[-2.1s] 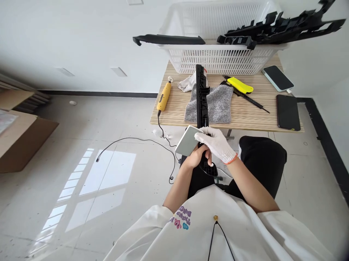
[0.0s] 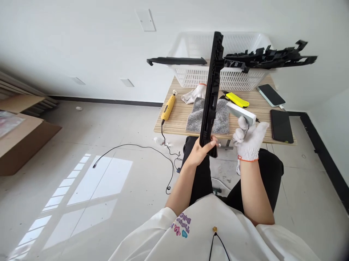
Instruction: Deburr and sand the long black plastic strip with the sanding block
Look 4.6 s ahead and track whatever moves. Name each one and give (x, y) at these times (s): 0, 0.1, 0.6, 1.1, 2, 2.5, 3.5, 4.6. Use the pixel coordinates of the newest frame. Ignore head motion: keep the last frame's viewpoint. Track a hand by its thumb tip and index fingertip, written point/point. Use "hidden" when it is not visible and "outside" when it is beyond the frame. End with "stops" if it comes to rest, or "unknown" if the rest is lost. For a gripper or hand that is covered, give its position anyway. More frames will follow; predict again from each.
long black plastic strip: (212, 91) (213, 89) (218, 80) (219, 77) (217, 76) (214, 76) (211, 78) (210, 78)
white and gray-green sanding block: (241, 112) (249, 108) (233, 104) (223, 105) (210, 112) (207, 108) (208, 109) (206, 111)
left hand: (216, 142)/(216, 140) (216, 131)/(216, 131) (213, 104)/(213, 102) (213, 112)/(216, 108) (213, 112)/(210, 104) (211, 113)/(209, 104) (213, 114)/(210, 106) (211, 114)/(209, 107)
right hand: (264, 118)/(246, 121) (264, 116)/(249, 119) (236, 107)/(235, 107) (229, 104)/(224, 112) (218, 107)/(217, 108) (216, 104)/(215, 105) (214, 105)/(212, 109) (215, 104)/(213, 108)

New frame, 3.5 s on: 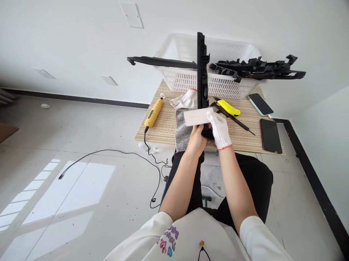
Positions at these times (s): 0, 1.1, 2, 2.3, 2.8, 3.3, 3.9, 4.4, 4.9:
white and gray-green sanding block: (198, 117) (197, 120) (195, 121) (201, 115) (194, 121) (193, 122) (192, 123) (192, 123) (197, 117)

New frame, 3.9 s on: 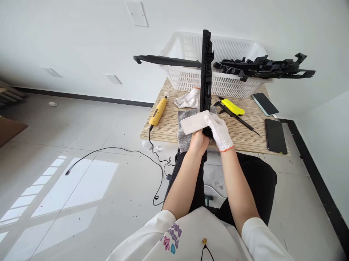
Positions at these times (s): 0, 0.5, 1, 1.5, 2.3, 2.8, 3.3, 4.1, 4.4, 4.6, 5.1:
white and gray-green sanding block: (196, 122) (196, 121) (200, 116) (200, 115) (202, 115) (203, 117) (200, 120) (204, 115) (203, 115) (205, 114) (200, 119)
right hand: (207, 114)/(204, 116) (207, 113)/(204, 115) (209, 113)/(205, 113) (208, 113)/(205, 114) (210, 111)/(206, 114) (212, 111)/(208, 113) stops

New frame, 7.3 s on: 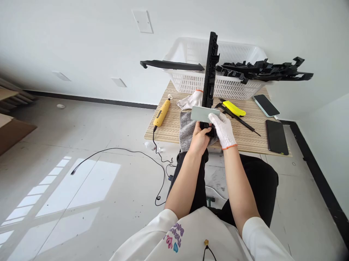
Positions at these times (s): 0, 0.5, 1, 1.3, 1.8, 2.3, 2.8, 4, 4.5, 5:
white and gray-green sanding block: (205, 115) (199, 117) (198, 119) (203, 114) (200, 118) (196, 121) (199, 118) hidden (210, 113) (205, 116)

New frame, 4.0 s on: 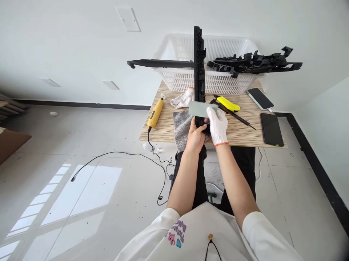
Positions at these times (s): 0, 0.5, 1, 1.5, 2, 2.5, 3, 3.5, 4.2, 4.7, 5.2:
long black plastic strip: (200, 78) (201, 78) (201, 77) (201, 77) (204, 77) (202, 77) (204, 78) (201, 75) (205, 73) (215, 72) (214, 71)
white and gray-green sanding block: hidden (204, 109) (199, 113) (196, 116) (194, 117) (197, 113) (209, 112) (218, 110) (212, 120) (215, 114) (214, 116)
left hand: (208, 125)/(202, 114) (208, 123)/(202, 113) (208, 123)/(201, 113) (206, 122)/(201, 114) (206, 123)/(201, 116) (204, 128)/(200, 119) (206, 132)/(202, 116) (210, 126)/(198, 110) (212, 123)/(208, 116) (204, 119)/(208, 117) (208, 121)/(208, 116)

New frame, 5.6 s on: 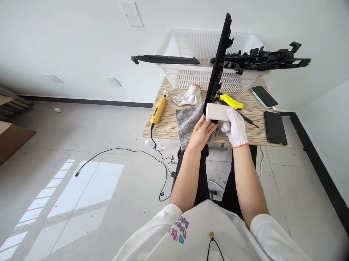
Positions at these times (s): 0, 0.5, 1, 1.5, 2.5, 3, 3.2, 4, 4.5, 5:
long black plastic strip: (218, 68) (218, 67) (214, 65) (213, 64) (215, 65) (218, 64) (219, 65) (222, 76) (216, 76) (211, 73)
white and gray-green sanding block: (220, 112) (214, 123) (208, 129) (219, 119) (218, 120) (214, 122) (217, 120) (224, 119) (219, 125) (217, 124)
left hand: (211, 120)/(210, 114) (210, 119)/(209, 112) (209, 117)/(208, 108) (205, 117)/(205, 109) (207, 116)/(206, 109) (208, 117)/(207, 109) (209, 118)/(207, 109) (214, 122)/(216, 122) (209, 117)/(211, 116) (208, 117)/(209, 115)
right hand: (225, 110)/(223, 117) (222, 111)/(219, 113) (217, 118)/(216, 117) (225, 112)/(225, 111) (223, 107)/(218, 109) (222, 108)/(219, 110) (224, 107)/(220, 109) (228, 107)/(223, 108) (223, 113)/(220, 112) (221, 113)/(216, 114)

